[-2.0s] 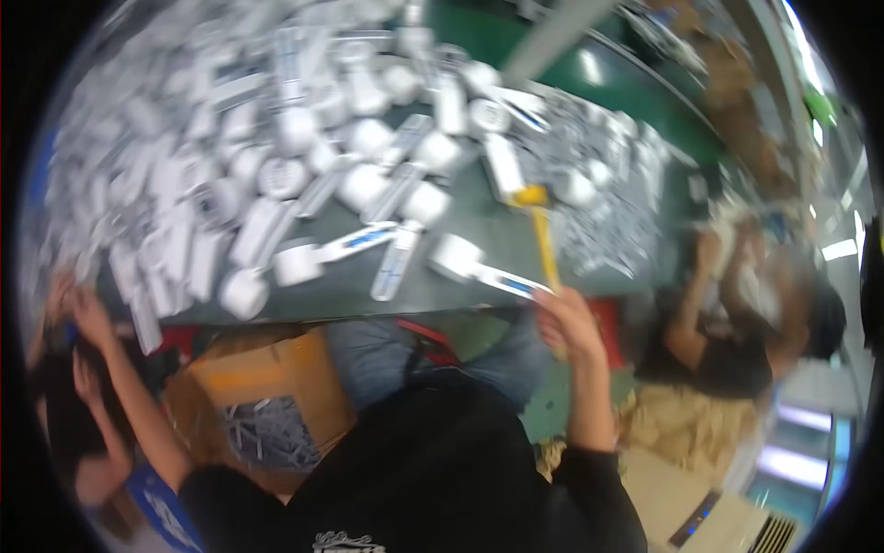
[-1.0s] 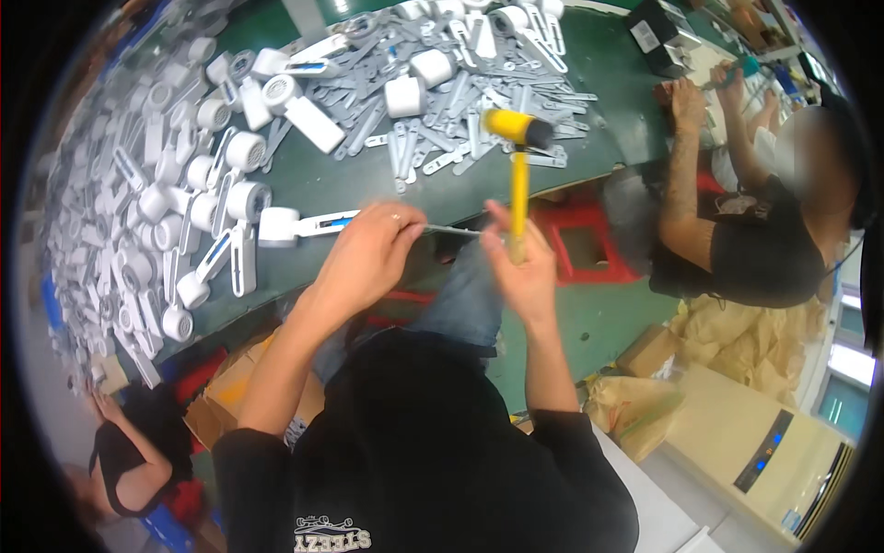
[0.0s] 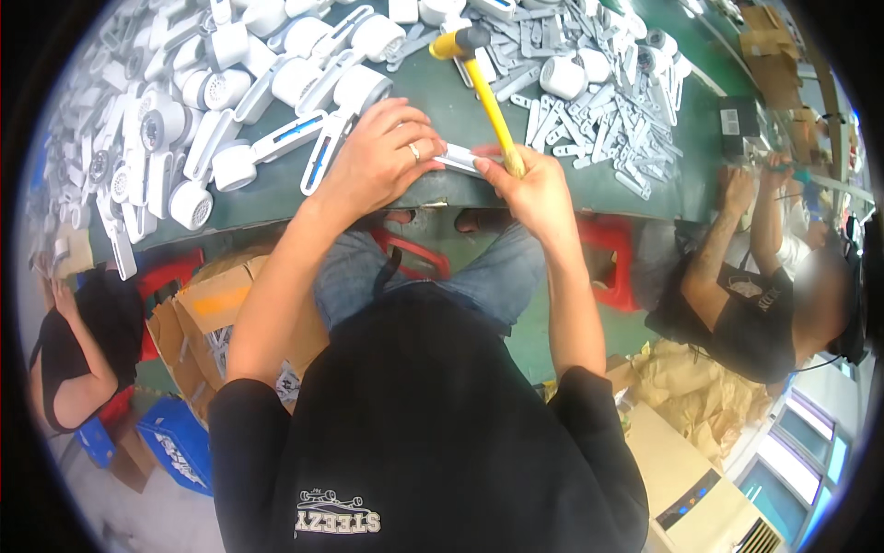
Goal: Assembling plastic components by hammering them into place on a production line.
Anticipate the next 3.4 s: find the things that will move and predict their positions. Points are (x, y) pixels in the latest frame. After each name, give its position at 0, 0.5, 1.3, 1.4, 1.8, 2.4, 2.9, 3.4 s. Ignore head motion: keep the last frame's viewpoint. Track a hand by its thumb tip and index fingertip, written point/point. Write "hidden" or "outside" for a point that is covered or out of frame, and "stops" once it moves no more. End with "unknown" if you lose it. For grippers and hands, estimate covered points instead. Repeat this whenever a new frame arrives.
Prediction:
yellow mallet with black tip: (483, 90) (508, 108) (521, 194) (539, 194) (555, 201) (544, 192) (571, 183) (570, 181)
white handheld fan body: (421, 147) (430, 145) (444, 145) (449, 146) (439, 143) (445, 142) (497, 157) (493, 145)
grey plastic strip: (457, 158) (460, 157) (473, 157) (480, 158) (470, 156) (475, 154) (466, 145) (469, 148)
left hand: (434, 164)/(439, 148) (444, 161)/(464, 151) (461, 160)/(475, 155) (459, 158)/(473, 152) (441, 155)/(467, 149) (456, 160)/(472, 150) (433, 182)/(458, 147) (440, 168)/(460, 149)
right hand: (476, 163)/(477, 153) (478, 156)/(473, 158) (539, 268)/(542, 228) (538, 267)/(540, 230) (553, 274)/(557, 237) (542, 266)/(545, 232) (561, 273)/(564, 228) (541, 279)/(560, 233)

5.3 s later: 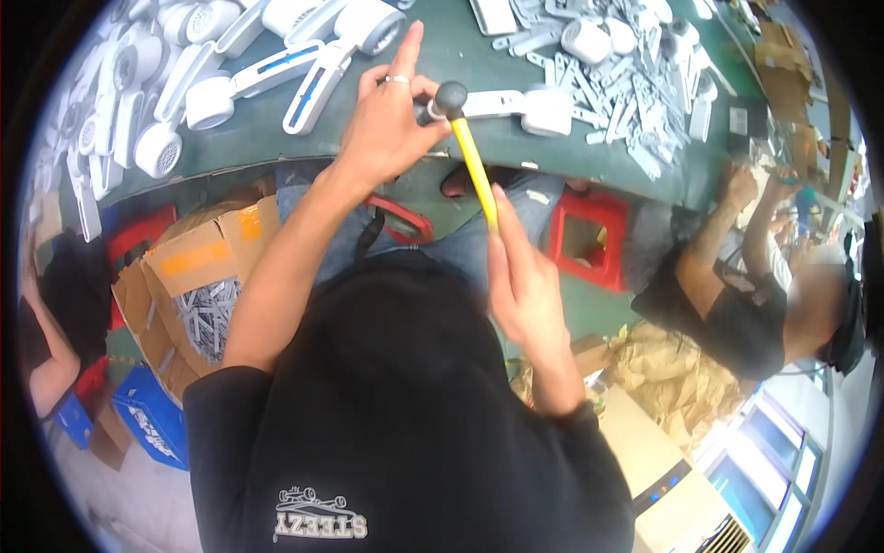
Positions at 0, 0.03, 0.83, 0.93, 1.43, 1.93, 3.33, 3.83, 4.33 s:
yellow mallet with black tip: (466, 145) (477, 145) (696, 143) (720, 137) (760, 161) (652, 136) (582, 112) (528, 57) (523, 62)
white handheld fan body: (511, 106) (513, 107) (498, 91) (502, 107) (126, 162) (71, 177) hidden hidden hidden
white handheld fan body: hidden hidden hidden (707, 108) (737, 127) (556, 120) (461, 101) (437, 100) (446, 103)
grey plastic strip: hidden hidden hidden hidden hidden hidden (523, 166) (474, 116) (483, 120)
left hand: (454, 121)/(417, 24) (456, 121)/(419, 23) (435, 113)/(447, 86) (434, 121)/(452, 97) (146, 224)/(118, 219) (80, 193)/(74, 199) (505, 144)/(505, 136) (450, 124)/(471, 70) (449, 121)/(462, 103)
right hand: (493, 244)/(502, 190) (496, 247)/(507, 190) (655, 171)/(671, 168) (685, 154)/(698, 159) (727, 162)/(723, 165) (599, 186)/(606, 172) (541, 175)/(537, 158) (503, 126)/(495, 118) (503, 124)/(498, 113)

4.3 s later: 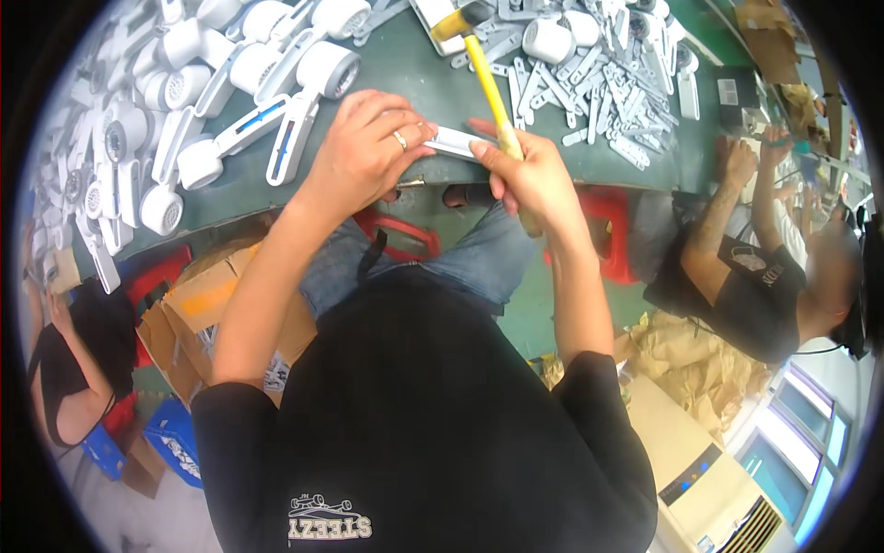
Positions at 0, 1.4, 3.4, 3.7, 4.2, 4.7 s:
yellow mallet with black tip: (485, 76) (538, 182) (541, 131) (485, 137) (510, 122) (546, 126)
white handheld fan body: (414, 133) (434, 131) (454, 102) (453, 106) (457, 100) (448, 104)
grey plastic strip: (453, 142) (466, 141) (426, 113) (426, 114) (429, 110) (413, 116)
left hand: (420, 149)/(428, 131) (426, 143)/(455, 134) (404, 141)/(416, 117) (405, 140)/(417, 117) (404, 140)/(416, 117) (406, 134)/(393, 78)
right hand: (473, 143)/(470, 131) (535, 269)/(538, 229) (524, 237)/(535, 188) (498, 229)/(507, 182) (510, 228)/(522, 179) (528, 250)/(535, 189)

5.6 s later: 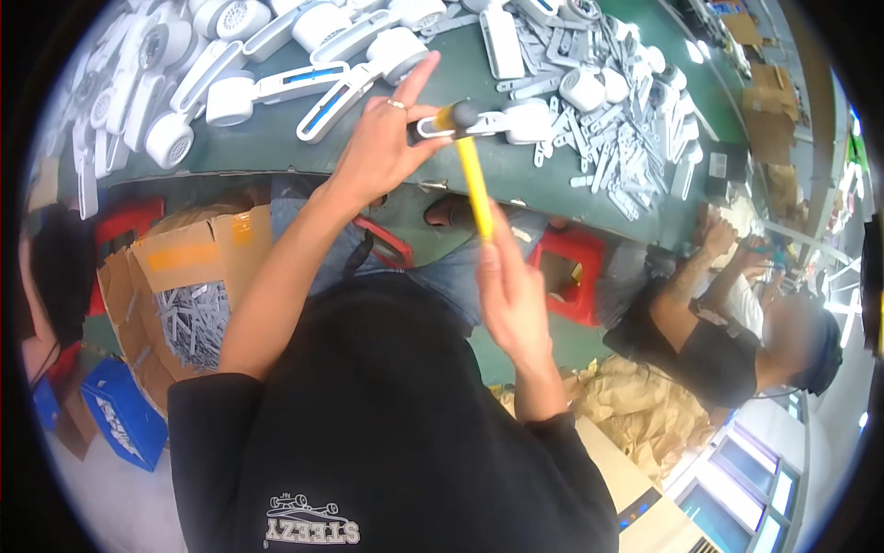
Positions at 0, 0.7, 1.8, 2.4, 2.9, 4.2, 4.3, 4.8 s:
yellow mallet with black tip: (468, 163) (515, 151) (724, 196) (502, 126) (613, 146) (519, 97) (523, 99) (553, 120)
white handheld fan body: (495, 123) (495, 119) (52, 220) (64, 142) hidden hidden hidden hidden
grey plastic strip: (461, 126) (466, 121) (60, 240) hidden hidden hidden hidden hidden
white handheld fan body: (685, 169) (685, 169) (693, 164) (465, 134) (501, 141) (456, 130) (453, 131) (473, 135)
grey plastic strip: hidden hidden hidden hidden (570, 173) (489, 156) stops
left hand: (442, 139)/(443, 88) (435, 139)/(452, 120) (70, 248)/(58, 250) (71, 157)/(62, 152) (496, 174)/(518, 150) (458, 155)/(470, 142) (459, 156)/(471, 143) (467, 155)/(486, 143)
right hand: (489, 245)/(498, 197) (513, 235)/(531, 194) (686, 207)/(694, 203) (510, 188)/(517, 168) (585, 186)/(595, 189) (510, 167)/(509, 158) (509, 166)/(508, 158) (507, 162)/(495, 156)

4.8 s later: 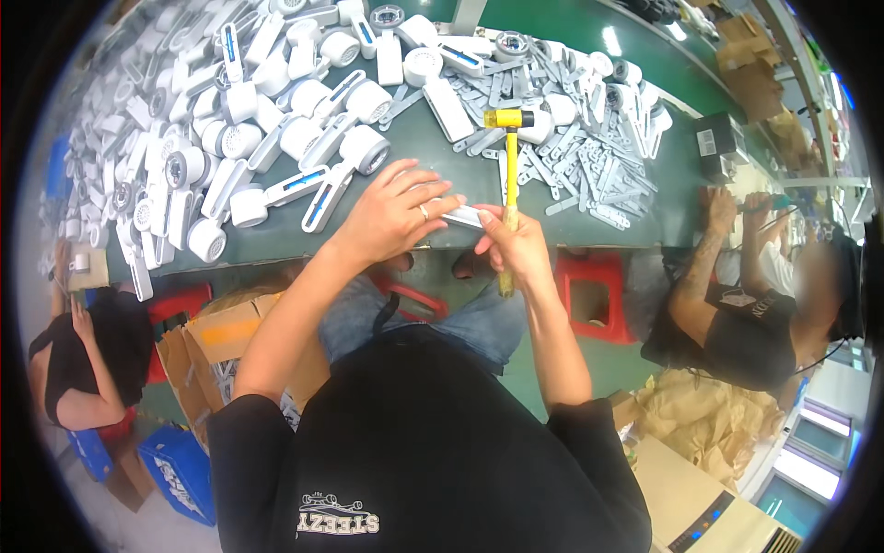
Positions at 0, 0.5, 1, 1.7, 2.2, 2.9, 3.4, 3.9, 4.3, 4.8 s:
yellow mallet with black tip: (511, 163) (527, 162) (536, 161) (504, 150) (510, 147) (533, 232) (548, 243) (506, 238) (551, 237) (504, 221)
white handheld fan body: (428, 205) (450, 191) (464, 187) (429, 193) (426, 190) (436, 199) (437, 199) (439, 196) (440, 188) (447, 186)
grey plastic strip: (464, 214) (483, 207) (505, 200) (463, 202) (464, 201) (469, 207) (471, 206) (470, 206) (438, 228) (422, 197)
left hand: (439, 219)/(450, 205) (461, 216)/(473, 216) (476, 217)/(472, 219) (448, 214)/(463, 208) (451, 212)/(465, 202) (450, 214)/(463, 206) (450, 215)/(462, 205) (451, 214)/(463, 204) (425, 224)/(447, 220) (407, 224)/(408, 203)
right hand: (480, 214)/(471, 210) (500, 201)/(496, 199) (510, 193)/(505, 194) (492, 202)/(484, 203) (483, 196)/(478, 197) (531, 297)/(535, 264) (528, 309)/(540, 269) (517, 305)/(529, 267) (543, 303)/(543, 269) (498, 303)/(510, 260)

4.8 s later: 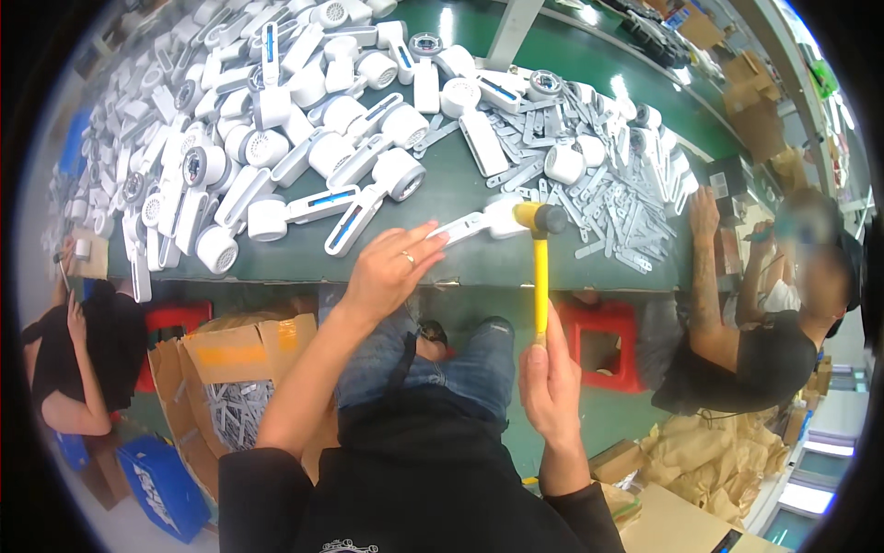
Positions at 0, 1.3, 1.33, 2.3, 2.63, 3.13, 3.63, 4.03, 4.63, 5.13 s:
yellow mallet with black tip: (540, 260) (487, 269) (487, 269) (696, 197) (773, 210) (557, 191) (566, 185) (564, 201) (645, 246) (605, 207)
white handheld fan body: (483, 221) (478, 231) (474, 232) (485, 232) (496, 225) (127, 296) (104, 238) (111, 224) hidden hidden
grey plastic strip: (457, 231) (444, 241) (440, 242) (455, 239) (474, 232) (136, 319) (110, 245) hidden hidden hidden
white handheld fan body: hidden hidden hidden (689, 194) (731, 196) (490, 214) (511, 213) (505, 226) (469, 226) (455, 239)
left hand: (438, 258)/(442, 235) (438, 259)/(414, 194) (438, 258)/(413, 193) (430, 255)/(445, 225) (435, 261)/(446, 242) (150, 334)/(134, 330) (115, 250)/(106, 249) (128, 235)/(113, 234) (462, 249)/(480, 216) (456, 254)/(467, 226)
right hand: (530, 344)/(543, 300) (491, 345)/(496, 297) (487, 344)/(493, 297) (675, 209)/(674, 224) (709, 232)/(702, 238) (539, 245)/(541, 241) (553, 239)/(554, 242) (551, 252)/(552, 261) (609, 282)/(614, 277) (577, 252)/(594, 259)

